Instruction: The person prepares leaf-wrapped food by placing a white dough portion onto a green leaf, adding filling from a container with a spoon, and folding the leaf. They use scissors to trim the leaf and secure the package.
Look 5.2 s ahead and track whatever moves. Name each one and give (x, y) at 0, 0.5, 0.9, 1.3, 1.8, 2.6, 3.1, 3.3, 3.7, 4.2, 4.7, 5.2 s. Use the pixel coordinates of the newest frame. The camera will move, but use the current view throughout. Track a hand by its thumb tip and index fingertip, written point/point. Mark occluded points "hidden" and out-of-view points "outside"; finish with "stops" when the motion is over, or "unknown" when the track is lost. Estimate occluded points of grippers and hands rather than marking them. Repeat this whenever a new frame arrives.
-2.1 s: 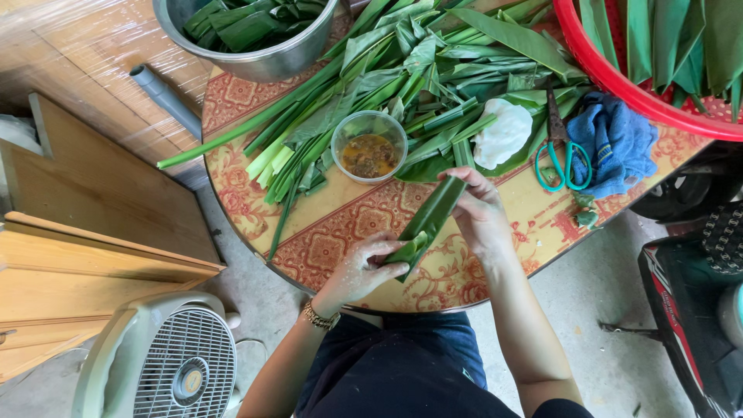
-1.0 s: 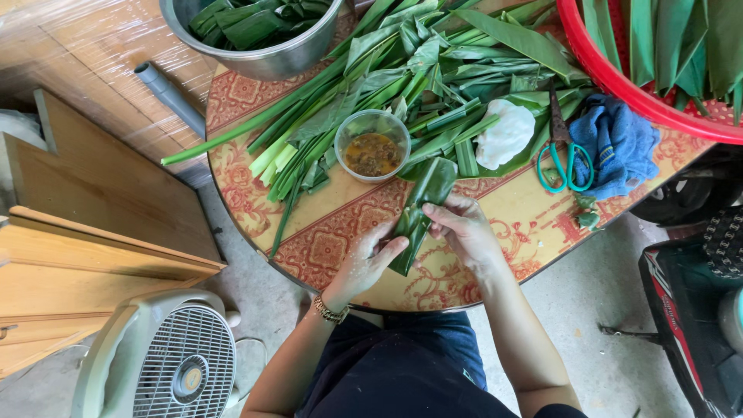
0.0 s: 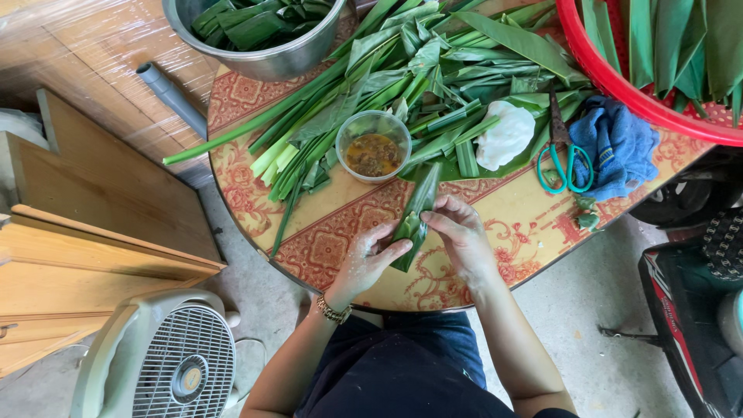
green leaf-wrapped package: (414, 219) (411, 219) (404, 228) (396, 237) (395, 231) (414, 232) (417, 218) (411, 213) (413, 220) (421, 225) (401, 222) (407, 229)
left hand: (408, 246)/(411, 225) (403, 238)/(403, 224) (403, 238)/(402, 222) (394, 225)/(396, 213) (385, 214)/(399, 205) (395, 232)/(398, 222) (401, 249)/(396, 210) (404, 240)/(400, 208) (403, 242)/(403, 215) (392, 232)/(400, 214) (375, 239)/(386, 226) (380, 231)/(387, 224)
right hand: (427, 217)/(431, 209) (420, 213)/(421, 203) (411, 222)/(415, 214) (410, 244)/(402, 219) (405, 258)/(391, 242) (427, 216)/(427, 213) (440, 204)/(434, 204) (435, 207)/(430, 199) (433, 217)/(436, 207) (430, 221)/(428, 220) (427, 230)/(426, 229) (425, 236)/(424, 235)

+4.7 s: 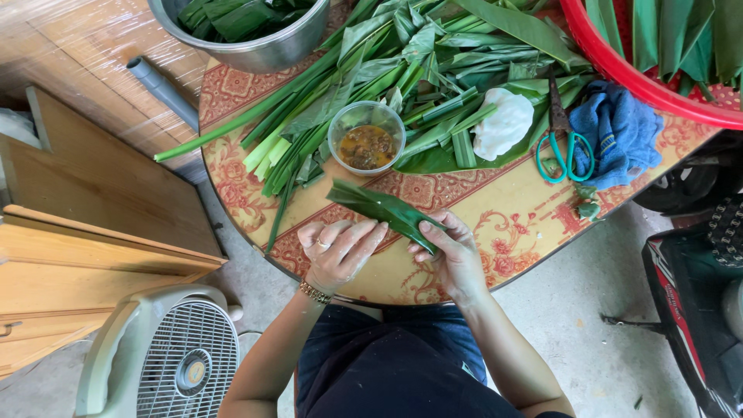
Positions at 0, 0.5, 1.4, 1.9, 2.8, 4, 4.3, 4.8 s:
green leaf-wrapped package: (401, 217) (407, 224) (413, 231) (412, 232) (406, 231) (394, 220) (396, 225) (368, 214)
teal-handled scissors: (560, 129) (560, 129) (560, 129) (560, 129) (560, 129) (553, 133) (558, 132) (588, 157)
left hand: (374, 235)/(384, 222) (379, 226)/(386, 220) (378, 219)/(389, 202) (387, 233)/(390, 217) (406, 252)/(409, 224) (392, 240)/(388, 227) (393, 246)/(385, 232) (368, 235)/(366, 216)
right hand: (427, 224)/(426, 223) (425, 230)/(424, 230) (423, 239)/(428, 236) (418, 238)/(431, 221) (425, 241)/(420, 217) (543, 157)/(561, 149) (556, 157)/(582, 136) (566, 184)/(587, 168)

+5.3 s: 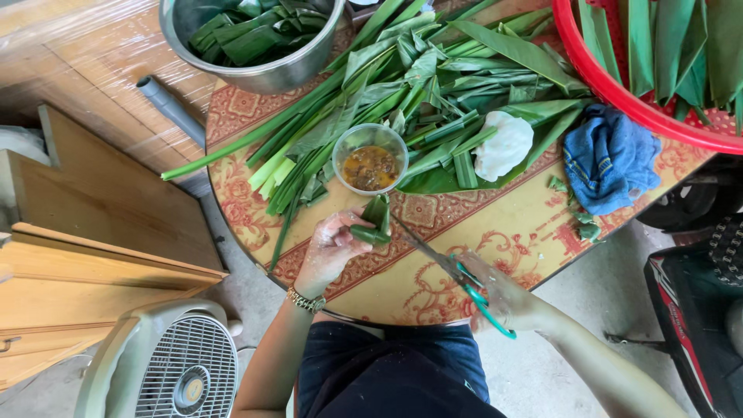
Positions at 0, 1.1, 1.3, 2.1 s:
green leaf-wrapped package: (373, 225) (336, 231) (342, 242) (374, 224)
teal-handled scissors: (456, 272) (405, 243) (433, 228) (444, 225)
left hand: (369, 248)/(366, 230) (332, 248)/(325, 227) (339, 252)/(327, 230) (362, 240)/(356, 218)
right hand: (470, 335)/(463, 256) (416, 269)/(425, 250) (446, 248)/(456, 220) (384, 230)/(380, 215)

